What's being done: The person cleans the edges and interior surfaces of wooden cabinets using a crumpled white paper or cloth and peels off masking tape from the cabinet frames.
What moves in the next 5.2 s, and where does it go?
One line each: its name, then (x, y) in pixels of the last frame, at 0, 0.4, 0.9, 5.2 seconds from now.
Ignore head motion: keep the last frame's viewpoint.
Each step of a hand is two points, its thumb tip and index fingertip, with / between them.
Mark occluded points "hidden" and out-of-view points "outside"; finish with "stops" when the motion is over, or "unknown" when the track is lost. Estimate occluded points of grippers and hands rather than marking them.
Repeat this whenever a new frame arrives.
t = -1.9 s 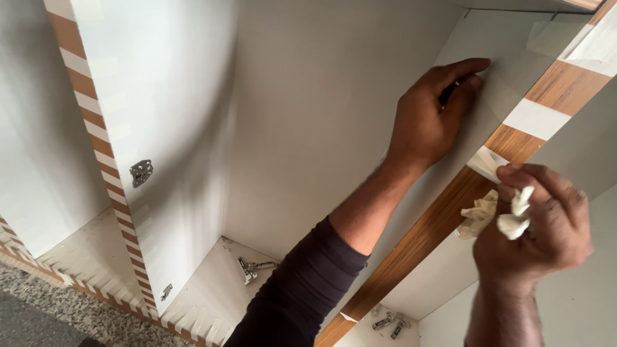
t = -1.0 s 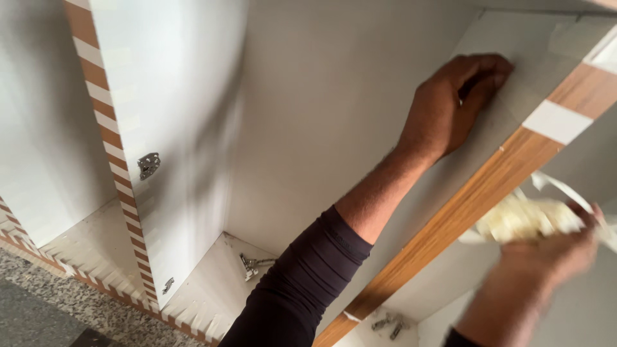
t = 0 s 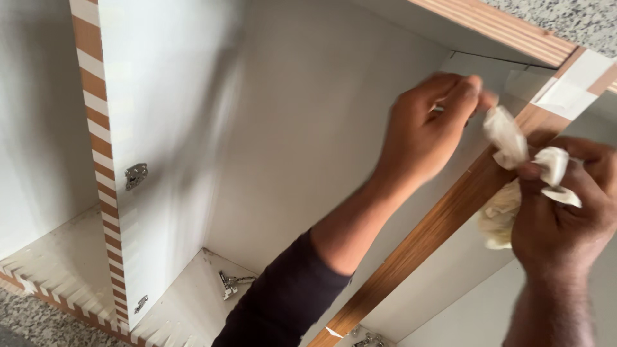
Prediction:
crumpled wad of masking tape: (503, 214) (499, 221) (549, 250) hidden
left hand: (482, 93)/(491, 107) (479, 84)/(484, 78) (474, 78)/(485, 88) (317, 216)/(329, 213)
right hand: (527, 165)/(520, 167) (564, 191)/(553, 197) (582, 225)/(575, 225) unknown

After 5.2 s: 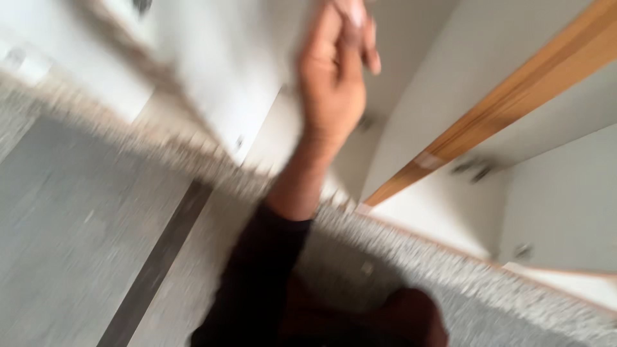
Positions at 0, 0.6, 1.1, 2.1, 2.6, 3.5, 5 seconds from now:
crumpled wad of masking tape: hidden (411, 250) (407, 257) (387, 253) (389, 260) (381, 256) (331, 227)
left hand: (356, 16)/(372, 5) (392, 128)/(395, 114) (379, 135)/(382, 124) (380, 115)/(371, 104) (419, 150)/(407, 153) (324, 185)/(323, 181) (320, 189)/(324, 189)

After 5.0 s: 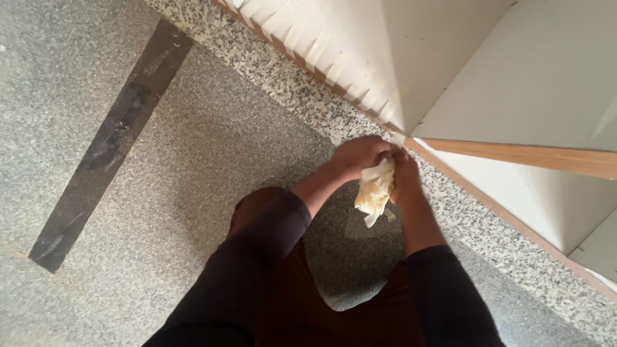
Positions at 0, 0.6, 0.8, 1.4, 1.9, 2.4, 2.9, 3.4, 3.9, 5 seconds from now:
crumpled wad of masking tape: (375, 190) (356, 238) (359, 225) (366, 185) (360, 222) (350, 219) (354, 180) (345, 216) (348, 201) (349, 181)
left hand: (389, 149)/(393, 147) (391, 99)/(400, 93) (396, 96)/(398, 95) (393, 142)/(388, 134) (380, 87)/(388, 81) (373, 96)/(379, 91) (359, 145)/(357, 140) (373, 93)/(382, 86) (368, 97)/(367, 95) (364, 86)/(374, 79)
right hand: (396, 148)/(384, 149) (377, 199)/(366, 207) (384, 180)/(370, 192) (396, 142)/(375, 142) (375, 182)/(370, 180) (363, 184)/(355, 173) (372, 140)/(359, 140) (359, 178)/(351, 173) (365, 164)/(354, 164) (373, 158)/(367, 154)

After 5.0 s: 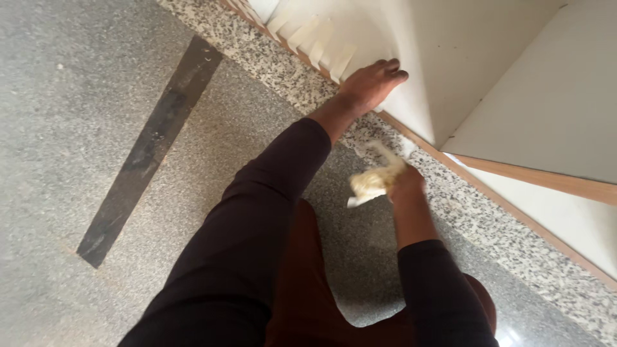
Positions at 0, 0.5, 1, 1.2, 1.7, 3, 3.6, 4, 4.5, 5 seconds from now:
crumpled wad of masking tape: (375, 181) (379, 211) (362, 182) (367, 178) (373, 194) (383, 211) (360, 173) (370, 203) (347, 149) (317, 161)
left hand: (393, 83)/(404, 75) (393, 91)/(404, 82) (366, 122)/(362, 119) (371, 142)/(376, 133) (391, 81)/(390, 73) (363, 111)/(360, 108) (357, 64)/(359, 52) (353, 67)/(353, 66) (346, 102)/(343, 103) (347, 26)/(351, 16)
right hand: (401, 158)/(395, 153) (406, 182)/(405, 170) (380, 129)/(367, 137) (381, 126)/(372, 136) (392, 152)/(384, 153) (381, 175)/(373, 182) (371, 140)/(363, 147) (388, 164)/(372, 176) (353, 113)/(337, 120) (333, 132)/(325, 135)

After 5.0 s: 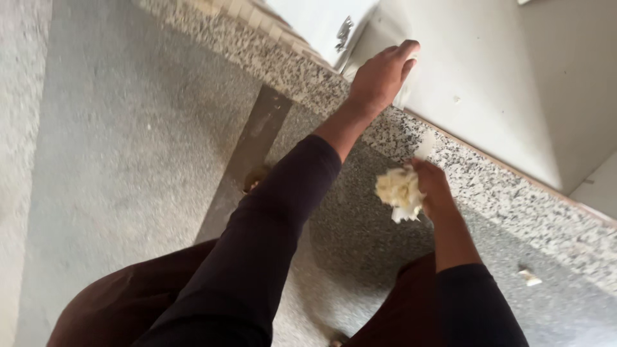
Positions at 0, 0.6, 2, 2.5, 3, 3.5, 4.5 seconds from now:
crumpled wad of masking tape: (400, 192) (363, 196) (376, 172) (372, 168) (374, 173) (345, 217) (346, 202)
left hand: (413, 59)/(415, 48) (412, 80)/(415, 71) (417, 71)/(420, 65) (423, 86)/(425, 73) (377, 143)/(379, 139) (406, 76)/(405, 49) (390, 80)/(382, 81)
right hand: (414, 161)/(405, 165) (391, 173)/(381, 167) (408, 143)/(387, 142) (404, 144)/(382, 139) (396, 128)/(377, 134) (359, 184)/(351, 168) (371, 166)/(356, 157)

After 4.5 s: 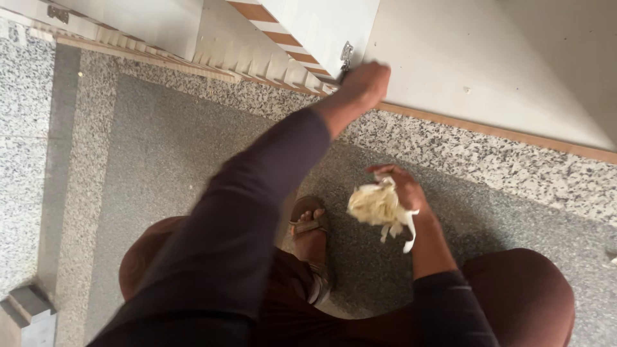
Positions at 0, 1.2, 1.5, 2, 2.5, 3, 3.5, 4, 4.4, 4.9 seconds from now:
crumpled wad of masking tape: (379, 205) (425, 254) (408, 256) (397, 173) (443, 213) (475, 209) (575, 194) (541, 235) (507, 234) (495, 214)
left hand: (378, 87)/(373, 91) (381, 84)/(385, 79) (387, 91)/(394, 84) (388, 129)/(391, 115) (416, 89)/(418, 68) (467, 156)/(458, 147) (503, 151)/(503, 142) (506, 106)/(511, 95) (502, 117)/(511, 116) (495, 116)/(490, 108)
right hand: (388, 163)/(374, 162) (439, 209)/(424, 217) (415, 213)/(405, 211) (400, 119)/(385, 129) (451, 169)/(443, 180) (499, 161)/(478, 157) outside/(613, 153) (584, 191)/(560, 185) (545, 195)/(533, 177) (536, 172)/(516, 176)

